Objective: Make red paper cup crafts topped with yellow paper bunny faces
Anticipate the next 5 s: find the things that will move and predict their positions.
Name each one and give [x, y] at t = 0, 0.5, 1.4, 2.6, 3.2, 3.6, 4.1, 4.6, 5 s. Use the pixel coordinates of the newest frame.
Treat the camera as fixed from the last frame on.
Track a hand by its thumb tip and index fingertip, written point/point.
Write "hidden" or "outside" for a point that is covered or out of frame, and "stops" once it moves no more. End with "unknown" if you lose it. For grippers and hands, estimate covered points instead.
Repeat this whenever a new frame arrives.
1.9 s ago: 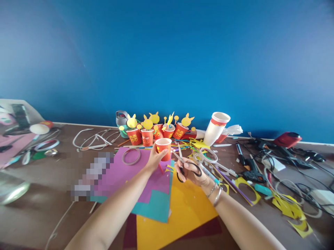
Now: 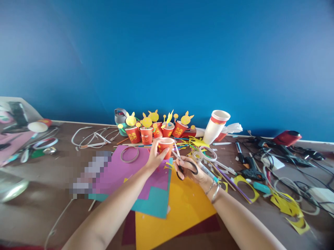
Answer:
left hand: [168, 147]/[165, 143] [167, 146]/[166, 147] [165, 145]/[164, 145] [165, 146]/[165, 145] [165, 146]/[165, 146] [166, 146]/[165, 146] [167, 147]/[166, 148] [169, 147]/[167, 148] [169, 148]/[169, 149]
right hand: [180, 162]/[178, 167] [178, 164]/[177, 168] [177, 164]/[177, 169] [176, 164]/[176, 170] [177, 164]/[176, 170] [176, 163]/[176, 168] [175, 163]/[175, 168] [173, 164]/[176, 167] [174, 166]/[178, 166]

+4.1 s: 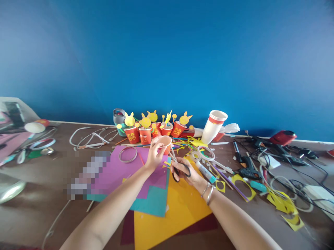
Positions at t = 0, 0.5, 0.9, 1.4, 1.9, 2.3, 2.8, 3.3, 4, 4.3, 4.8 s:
red paper cup: [165, 145] [167, 147] [167, 147] [168, 146] [163, 144] [172, 150] [172, 149] [167, 148] [166, 150] [167, 149] [169, 148]
black-handled scissors: [176, 163] [177, 162] [178, 164] [179, 164] [183, 161] [189, 150] [186, 157] [184, 157] [180, 172] stops
left hand: [166, 147]/[165, 148] [167, 147]/[166, 147] [168, 148]/[168, 149] [170, 151]/[170, 150] [166, 145]/[159, 137] [169, 149]/[168, 143] [174, 158]/[170, 143] [173, 154]/[166, 142] [170, 151]/[167, 142] [170, 150]/[167, 141] [174, 156]/[168, 140]
right hand: [173, 163]/[174, 168] [172, 164]/[175, 167] [173, 166]/[177, 166] [177, 166]/[179, 164] [174, 168]/[179, 166] [180, 152]/[184, 149] [177, 156]/[178, 147] [177, 156]/[180, 150] [186, 171]/[184, 166] [214, 161]/[212, 159] [224, 167]/[222, 168]

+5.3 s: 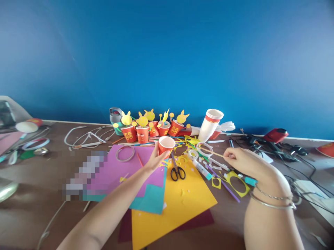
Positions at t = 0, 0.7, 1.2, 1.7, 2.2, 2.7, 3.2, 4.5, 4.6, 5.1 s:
red paper cup: [166, 147] [162, 144] [170, 150] [171, 153] [172, 158] [172, 162] [177, 167] [184, 177] [185, 181] [180, 164]
thin wooden stick: [214, 153] [181, 156] [187, 148] [186, 151] [187, 153] [186, 158] [186, 164] [173, 160] [173, 160] [184, 135]
left hand: [170, 150]/[167, 141] [168, 148]/[161, 138] [171, 158]/[169, 145] [172, 160]/[173, 147] [171, 160]/[175, 154] [170, 162]/[175, 160] [175, 168]/[178, 159] [186, 190]/[191, 175] [187, 198]/[193, 180] [173, 168]/[182, 155]
right hand: [224, 157]/[225, 160] [190, 163]/[190, 168] [199, 147]/[194, 147] [194, 150]/[190, 150] [188, 153]/[186, 154] [188, 158]/[189, 164] [184, 162]/[190, 172] [178, 160]/[178, 162] [174, 161]/[175, 163] [187, 149]/[188, 147]

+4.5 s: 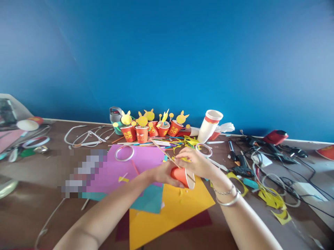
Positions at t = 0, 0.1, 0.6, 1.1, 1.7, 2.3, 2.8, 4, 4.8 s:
red paper cup: [183, 177] [183, 181] [179, 164] [177, 154] [177, 154] [177, 155] [177, 158] [178, 161] [168, 146]
thin wooden stick: [171, 160] [171, 160] [183, 136] [179, 137] [181, 136] [178, 137] [179, 140] [175, 142] [187, 143]
left hand: [184, 190]/[189, 175] [184, 198]/[191, 180] [171, 167]/[181, 155] [179, 168]/[176, 144] [178, 168]/[176, 146] [178, 170]/[176, 144] [180, 172]/[180, 149] [174, 167]/[176, 154] [170, 152]/[165, 141]
right hand: [176, 159]/[176, 161] [173, 161]/[174, 162] [186, 149]/[187, 147] [184, 152]/[182, 147] [181, 150]/[178, 149] [183, 153]/[179, 149] [182, 153]/[180, 154] [182, 156]/[180, 157] [191, 147]/[189, 150]

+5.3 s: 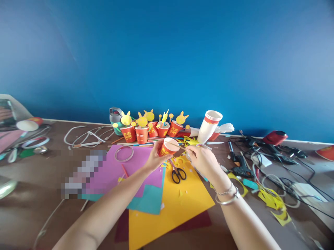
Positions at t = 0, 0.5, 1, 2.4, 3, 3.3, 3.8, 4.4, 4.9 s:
red paper cup: [169, 148] [172, 153] [171, 151] [172, 150] [180, 165] [173, 168] [172, 156] stops
thin wooden stick: [185, 149] [178, 153] [178, 150] [176, 155] [174, 178] [176, 160] [210, 138] [199, 151] [184, 157]
left hand: [172, 155]/[167, 142] [174, 159]/[170, 144] [175, 160]/[171, 144] [171, 157]/[169, 143] [174, 176]/[181, 153] [166, 177]/[180, 159] [168, 162]/[175, 148] [170, 159]/[174, 146] [172, 160]/[173, 144]
right hand: [190, 150]/[186, 151] [183, 153]/[179, 160] [184, 152]/[177, 150] [182, 158]/[182, 164] [180, 148]/[178, 151] [187, 141]/[189, 146] [228, 131]/[221, 135] [203, 152]/[199, 151] [183, 164]/[179, 163]

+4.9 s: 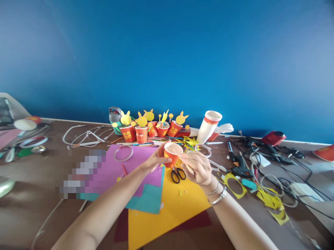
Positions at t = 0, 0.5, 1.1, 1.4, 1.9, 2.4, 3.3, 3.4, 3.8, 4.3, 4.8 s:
red paper cup: [172, 153] [171, 152] [176, 159] [175, 164] [169, 154] [171, 153] [161, 146] [162, 147] [161, 147] [163, 148] [169, 151]
thin wooden stick: [184, 157] [174, 160] [176, 151] [173, 157] [190, 153] [184, 137] [182, 141] [181, 142] [183, 146] [182, 147] [182, 153]
left hand: [172, 160]/[173, 144] [172, 160]/[172, 145] [173, 171]/[177, 149] [168, 173]/[179, 154] [166, 160]/[173, 147] [168, 159]/[172, 144] [158, 143]/[163, 142] [158, 142]/[164, 143] [158, 142]/[164, 142] [162, 146]/[165, 139] [168, 159]/[170, 144]
right hand: [183, 164]/[179, 162] [175, 166]/[172, 157] [182, 159]/[180, 151] [181, 144]/[179, 154] [194, 137]/[196, 146] [184, 142]/[184, 150] [190, 144]/[188, 146] [190, 145]/[186, 146] [187, 148]/[184, 149] [187, 149]/[185, 150] [182, 155]/[182, 160]

